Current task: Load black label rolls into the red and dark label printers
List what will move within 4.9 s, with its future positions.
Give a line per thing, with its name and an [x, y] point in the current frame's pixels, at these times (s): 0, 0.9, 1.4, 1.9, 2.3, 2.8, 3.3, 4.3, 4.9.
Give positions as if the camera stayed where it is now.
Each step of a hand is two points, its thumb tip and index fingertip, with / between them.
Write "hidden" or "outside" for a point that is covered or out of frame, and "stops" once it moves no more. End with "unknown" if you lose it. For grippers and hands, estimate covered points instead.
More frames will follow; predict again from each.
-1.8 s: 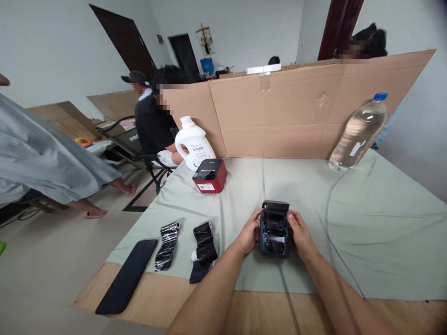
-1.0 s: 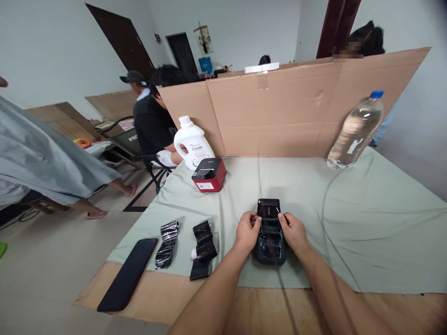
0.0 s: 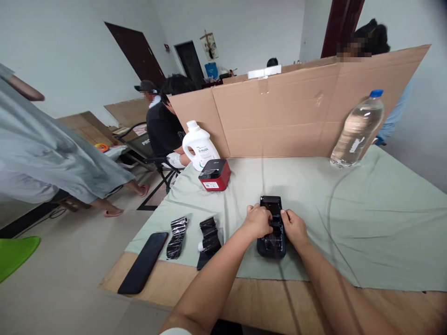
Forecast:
white roll with dark strip: [204, 252] [204, 252] [212, 266] [273, 229] [271, 226] [271, 226] [271, 227] hidden hidden
black label roll: [272, 233] [179, 259] stops
left hand: [270, 229]/[272, 225] [184, 255]/[190, 244] [207, 271]/[212, 252] [270, 231]/[272, 224] [266, 230]/[270, 222] [267, 229]/[274, 221] [270, 228]/[276, 223] [271, 241]/[262, 206] [271, 251]/[269, 211]
right hand: [282, 210]/[285, 222] [281, 211]/[283, 221] [281, 211]/[283, 221] [282, 211]/[284, 222] [281, 211]/[283, 222] [277, 213]/[280, 220] [279, 211]/[280, 219] [287, 207]/[280, 214] [271, 222]/[276, 216]

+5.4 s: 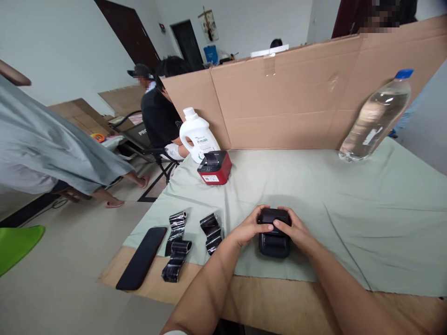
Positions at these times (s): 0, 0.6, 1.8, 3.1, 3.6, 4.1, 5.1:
dark label printer: [275, 233] [272, 229] hidden [367, 177] stops
red label printer: [214, 167] [214, 167] [214, 167] [260, 190] [283, 208] stops
left hand: [275, 227]/[271, 208] [271, 222]/[268, 205] [269, 212]/[264, 211] [263, 200]/[237, 176] [291, 231]/[265, 210] [261, 214]/[268, 195] [262, 215]/[256, 186]

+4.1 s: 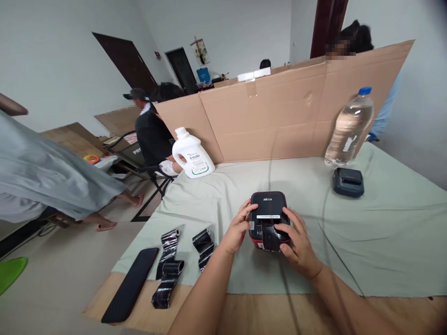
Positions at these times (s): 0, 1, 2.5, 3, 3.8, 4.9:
black label roll: hidden hidden hidden [270, 225] [271, 225] [183, 251]
left hand: [251, 226]/[257, 206] [252, 227]/[246, 198] [252, 227]/[247, 201] [253, 226]/[253, 203] [274, 220]/[276, 214] [187, 242]/[195, 228]
right hand: [280, 242]/[275, 226] [277, 238]/[273, 231] [277, 238]/[280, 218] [278, 238]/[279, 220] [290, 232]/[286, 218] [290, 231]/[286, 217]

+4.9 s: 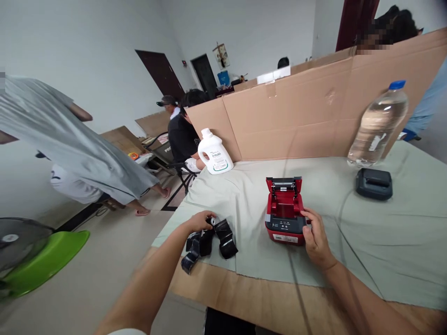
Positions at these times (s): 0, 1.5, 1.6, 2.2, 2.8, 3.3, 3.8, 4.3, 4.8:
red label printer: [285, 214] [286, 214] [285, 213] [285, 213] [285, 213] [285, 214] [285, 214] [288, 212] [234, 175]
black label roll: [226, 238] [287, 218] [286, 218] [284, 218] hidden hidden hidden hidden hidden
left hand: [210, 228]/[216, 218] [288, 215]/[292, 206] [288, 214]/[293, 205] [281, 188]/[283, 184] [273, 225]/[275, 212] [273, 225]/[274, 215] [272, 226]/[269, 212] unknown
right hand: [305, 226]/[301, 213] [289, 239]/[294, 221] [289, 238]/[293, 221] [288, 238]/[288, 223] [288, 236]/[292, 219] [284, 235]/[295, 214] [292, 234]/[299, 214] [309, 218]/[302, 209] [292, 225]/[289, 217]

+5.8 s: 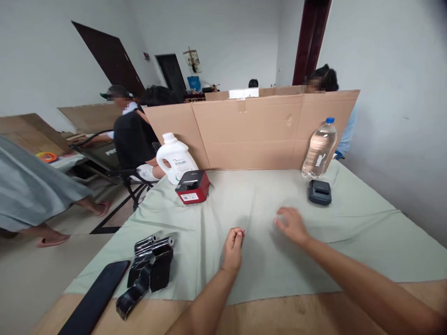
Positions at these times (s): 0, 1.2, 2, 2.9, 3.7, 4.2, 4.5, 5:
dark label printer: [319, 193] [247, 236] [253, 237] [258, 246] [256, 252] stops
left hand: [241, 231]/[244, 234] [243, 237]/[233, 216] [241, 230]/[241, 216] [245, 237]/[247, 222] [242, 234]/[243, 232] [259, 241]/[258, 245] [266, 241]/[259, 249] [260, 245]/[258, 245]
right hand: [277, 220]/[277, 215] [256, 233]/[262, 218] [254, 235]/[261, 219] [269, 223]/[267, 229] [262, 225]/[267, 239] stops

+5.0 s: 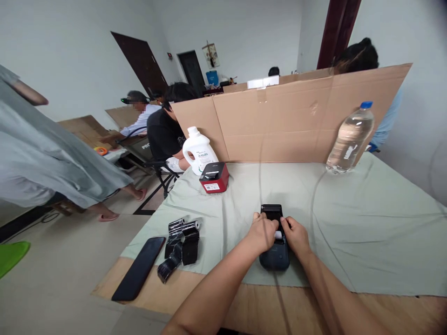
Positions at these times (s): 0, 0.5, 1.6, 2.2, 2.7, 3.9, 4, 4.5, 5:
dark label printer: [275, 242] [273, 241] [274, 239] [274, 241] [273, 241] [274, 248] [273, 248] [268, 235] [273, 216]
white roll with dark strip: [277, 235] [223, 241] [218, 241] stops
black label roll: [171, 261] [171, 261] [273, 252] [275, 242] [274, 243] hidden hidden hidden hidden
left hand: [280, 236]/[278, 235] [219, 236]/[223, 227] [265, 256]/[269, 241] [269, 237]/[273, 226] [258, 222]/[257, 211] [273, 240]/[269, 223] [273, 240]/[269, 223] [263, 228]/[259, 215] [259, 221]/[257, 216]
right hand: [281, 218]/[284, 229] [282, 219]/[285, 230] [281, 218]/[284, 229] [281, 218]/[282, 228] [285, 216]/[281, 227] [272, 233]/[272, 220] [272, 233]/[272, 221] [276, 225]/[274, 217] [284, 214]/[282, 209]

